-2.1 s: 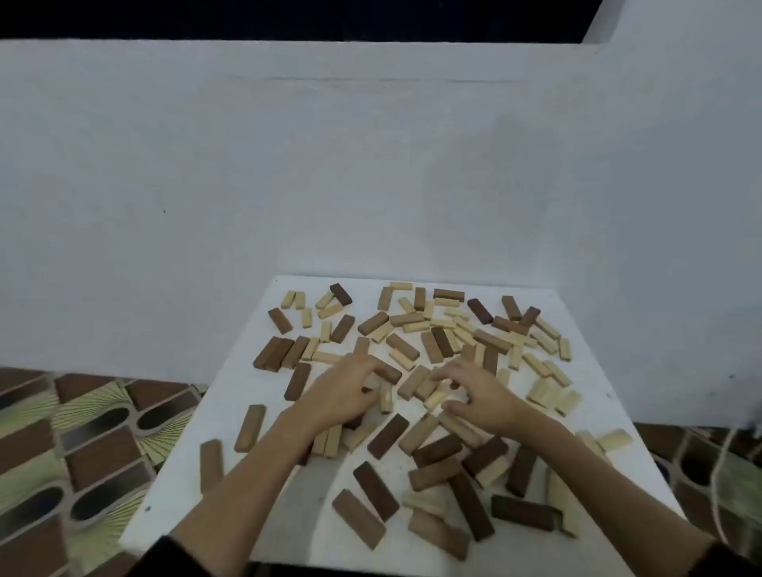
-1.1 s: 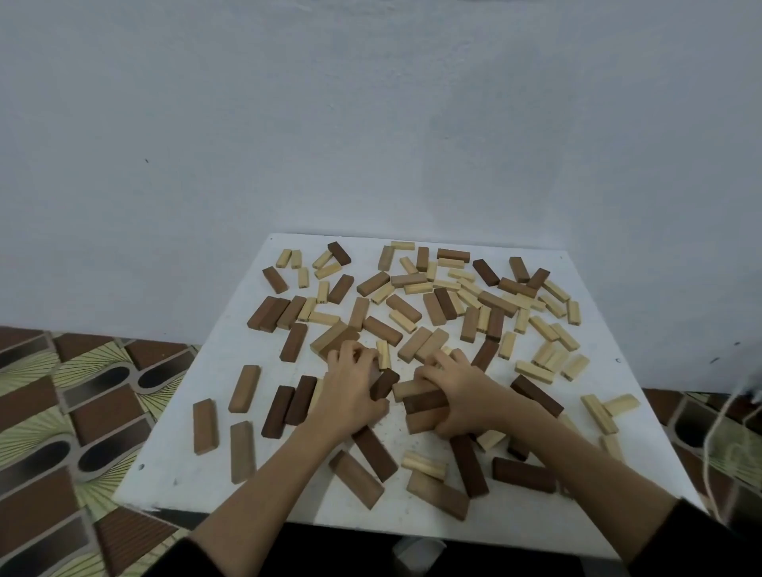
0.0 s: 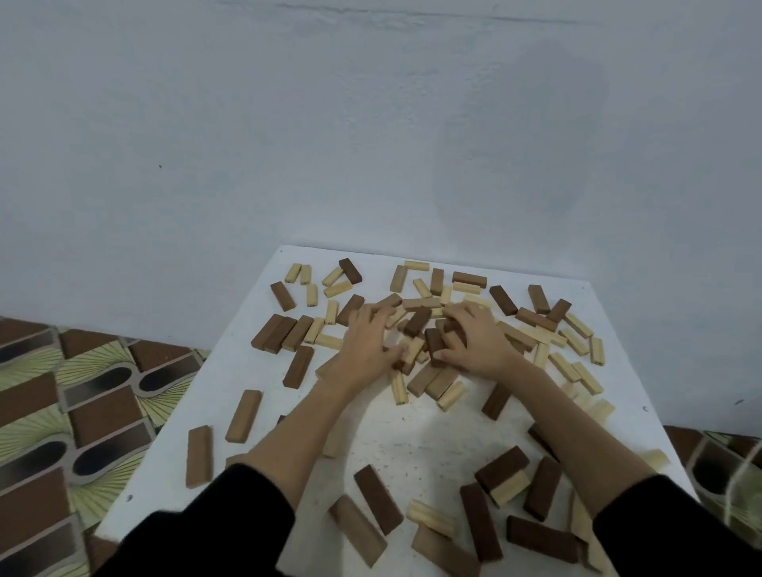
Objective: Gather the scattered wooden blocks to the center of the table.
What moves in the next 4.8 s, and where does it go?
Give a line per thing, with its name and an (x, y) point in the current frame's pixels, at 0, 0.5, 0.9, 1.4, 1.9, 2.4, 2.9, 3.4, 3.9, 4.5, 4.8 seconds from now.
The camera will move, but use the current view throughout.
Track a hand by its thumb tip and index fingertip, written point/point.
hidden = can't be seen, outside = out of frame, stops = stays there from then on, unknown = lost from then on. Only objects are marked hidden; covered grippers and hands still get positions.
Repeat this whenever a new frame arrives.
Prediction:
brown wooden block: (298, 366) (298, 366) (298, 366) (298, 366) (298, 366) (296, 357) (295, 347) (347, 356) hidden hidden hidden
bunch of brown wooden blocks: (281, 333) (289, 327) (281, 331) (276, 337) (407, 313) hidden hidden hidden hidden hidden hidden
bunch of brown and pale wooden blocks: (338, 372) (338, 372) (338, 372) (338, 372) (338, 372) (338, 372) (338, 372) (348, 371) (351, 369) (433, 323) (419, 319)
left hand: (406, 342)/(399, 309) (299, 333)/(272, 307) (294, 331)/(263, 310) (289, 351)/(256, 319) (418, 332)/(391, 290) (322, 346)/(301, 319) (294, 354)/(295, 352) (345, 359)/(343, 342) (361, 378)/(357, 339) (439, 325)/(428, 292) (430, 327)/(413, 297)
right hand: (431, 350)/(440, 307) (337, 340)/(320, 323) (336, 335)/(316, 330) (337, 338)/(326, 324) (448, 314)/(461, 301) (387, 323)/(376, 311) (321, 312)/(335, 296) (344, 307)/(351, 288) (382, 325)/(388, 302) (454, 337)/(462, 306) (448, 347)/(456, 313)

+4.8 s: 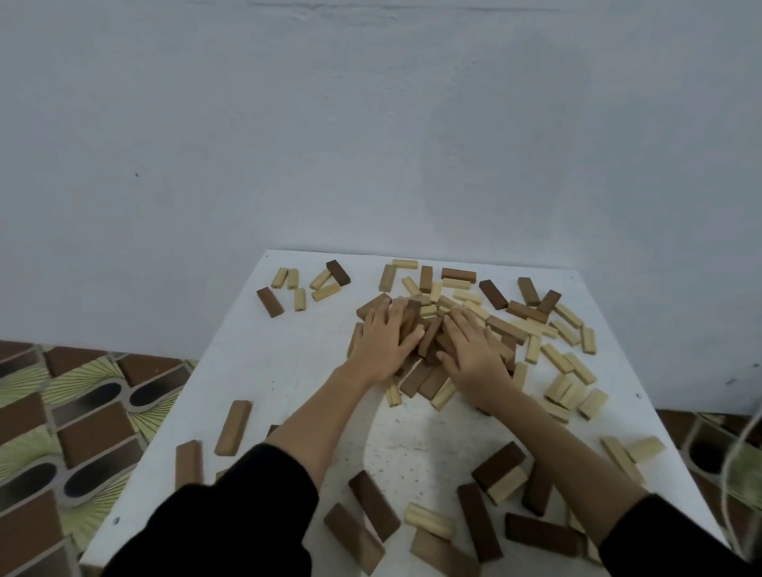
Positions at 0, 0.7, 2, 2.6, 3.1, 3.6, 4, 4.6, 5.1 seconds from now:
brown wooden block: (188, 464) hidden hidden hidden hidden hidden (260, 451) (277, 412) (271, 409)
brown wooden block: (233, 427) (232, 424) (240, 427) (264, 460) (270, 455) (275, 450) (279, 447) (277, 426) (277, 421)
grey-brown wooden block: (219, 493) (219, 493) (268, 459) (289, 463) (283, 440) (289, 439) (289, 444) (269, 450) (276, 444)
bunch of dark and pale wooden blocks: hidden (273, 460) (338, 408) stops
left hand: (421, 325)/(403, 296) (242, 429)/(234, 392) (228, 437)/(237, 410) (306, 481)/(282, 438) (290, 449)/(267, 439) (324, 446)/(302, 409) (269, 432)/(291, 405) (271, 458)/(275, 390) (283, 450)/(275, 385)
right hand: (440, 345)/(446, 310) (333, 458)/(257, 447) (329, 439)/(330, 378) (327, 439)/(330, 378) (331, 439)/(340, 378) (331, 439)/(341, 379) (331, 438)/(341, 380) (325, 444)/(340, 365) (335, 437)/(340, 377)

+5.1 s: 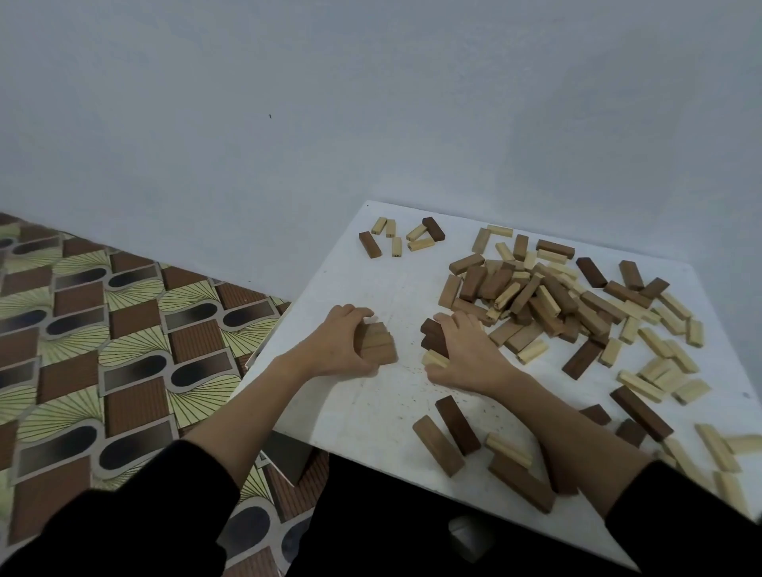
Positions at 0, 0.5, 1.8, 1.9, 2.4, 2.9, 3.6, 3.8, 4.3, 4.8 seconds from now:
brown wooden block: (371, 330) (387, 304) hidden hidden hidden hidden hidden hidden hidden hidden
brown wooden block: (376, 340) (394, 313) hidden hidden hidden hidden hidden hidden hidden hidden
grey-brown wooden block: (380, 355) (401, 323) hidden hidden hidden hidden hidden hidden hidden hidden
pale wooden block: (421, 244) (421, 244) (421, 244) (421, 244) (421, 247) (420, 255) (428, 256) (429, 256) (438, 248) (513, 236)
pale wooden block: (391, 227) (391, 227) (391, 227) (391, 227) (400, 228) (413, 237) (415, 244) (417, 246) (415, 248) (486, 236)
bunch of dark and pale wooden blocks: (435, 343) (453, 315) hidden hidden hidden hidden hidden hidden hidden hidden
left hand: (379, 365)/(376, 311) (403, 330)/(387, 289) (408, 252)/(371, 213) (409, 251)/(377, 206) (418, 245)/(401, 239) (398, 253)/(406, 240) (410, 247)/(405, 236) (415, 245)/(410, 232) (406, 250)/(405, 247) (488, 239)/(487, 234)
right hand: (425, 364)/(434, 316) (441, 337)/(455, 290) (475, 239)/(471, 217) (452, 238)/(444, 214) (424, 250)/(412, 236) (431, 259)/(423, 245) (427, 259)/(426, 247) (428, 258)/(427, 248) (433, 254)/(442, 251) (509, 242)/(518, 238)

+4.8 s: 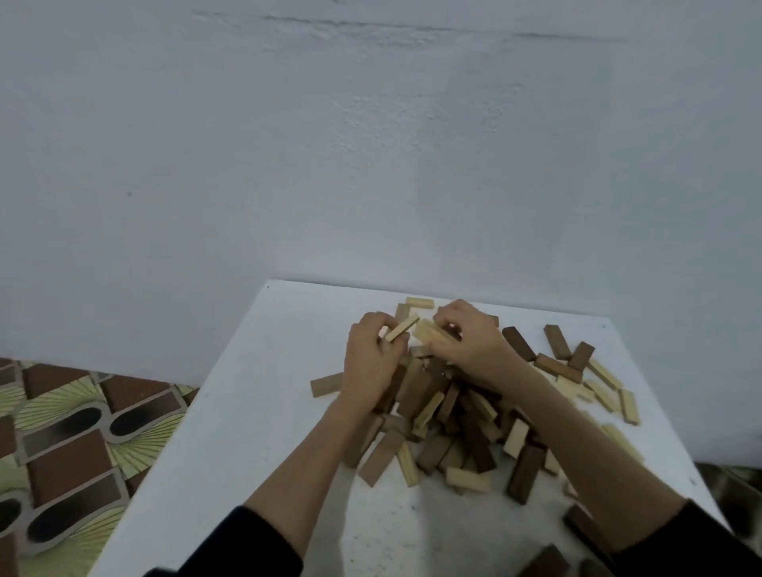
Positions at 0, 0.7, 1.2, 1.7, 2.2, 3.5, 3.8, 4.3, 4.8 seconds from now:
dark brown wooden block: hidden outside outside outside outside outside (446, 535) (364, 369) (357, 376)
brown wooden block: hidden hidden outside outside outside outside (433, 561) hidden hidden
brown wooden block: hidden hidden outside outside outside (506, 533) (495, 533) (443, 452) (422, 444)
pale wooden block: (429, 333) (445, 390) hidden hidden hidden hidden hidden hidden hidden
left hand: (403, 334)/(400, 330) (424, 389)/(422, 346) (411, 434)/(419, 396) outside outside outside (433, 575)/(439, 542) (356, 404)/(343, 409) (361, 388)/(350, 372)
right hand: (425, 339)/(435, 330) (442, 397)/(438, 351) (457, 453)/(448, 411) outside outside (498, 553)/(491, 483) (485, 548)/(483, 481) (446, 464)/(450, 410) (415, 463)/(430, 415)

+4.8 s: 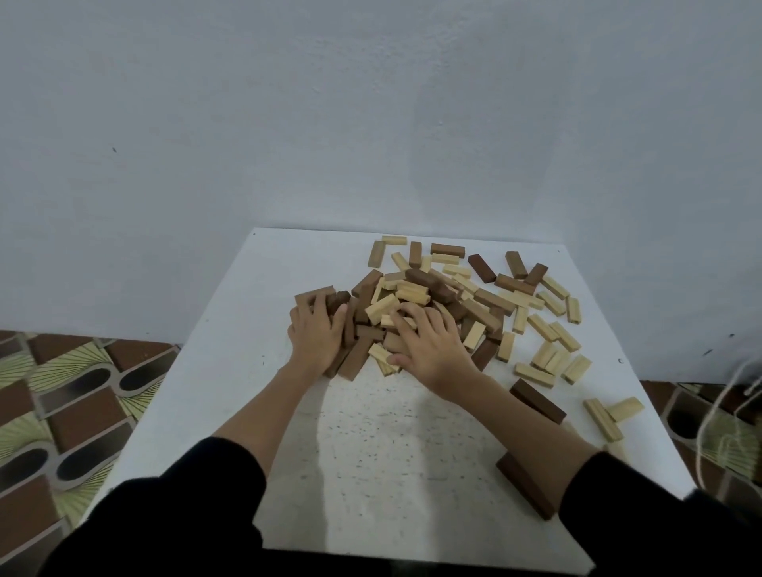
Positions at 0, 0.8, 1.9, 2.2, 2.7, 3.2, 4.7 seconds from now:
dark brown wooden block: (524, 485) (524, 485) (524, 485) (524, 485) (524, 485) (524, 485) (525, 446)
dark brown wooden block: (529, 439) (529, 439) (529, 439) (529, 439) (529, 439) (529, 439) (519, 424)
dark brown wooden block: (538, 401) (538, 401) (518, 378) (407, 300) (360, 301) hidden hidden
bunch of pale wooden blocks: (560, 362) (554, 362) (539, 339) (473, 301) (406, 302) (412, 303) (412, 303)
pale wooden block: (624, 409) (624, 409) (624, 409) (624, 409) (624, 409) (624, 409) (603, 407)
left hand: (341, 303)/(331, 294) (494, 385)/(531, 364) (507, 383)/(516, 354) (402, 310)/(402, 279) (362, 311)/(355, 290) (406, 309)/(408, 277) (526, 452)/(522, 421)
right hand: (387, 354)/(400, 322) (590, 373)/(534, 338) (535, 358)/(540, 336) (471, 319)/(480, 307) (402, 330)/(408, 295) (446, 331)/(455, 301) (589, 410)/(615, 410)

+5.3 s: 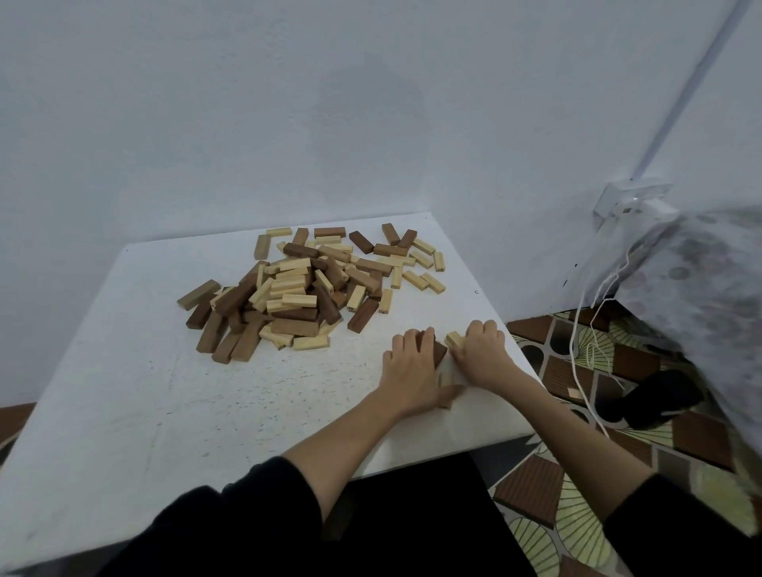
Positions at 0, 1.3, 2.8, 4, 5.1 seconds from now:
dark brown wooden block: (433, 349) (254, 265) hidden hidden hidden
pale wooden block: (455, 341) (332, 260) hidden hidden hidden
left hand: (459, 375)/(428, 325) (263, 263)/(255, 243) (257, 250)/(282, 240) (275, 252)/(276, 221) (229, 298)/(220, 280)
right hand: (455, 338)/(472, 333) (334, 256)/(343, 251) (324, 232)/(293, 234) (319, 247)/(310, 222) (265, 296)/(258, 269)

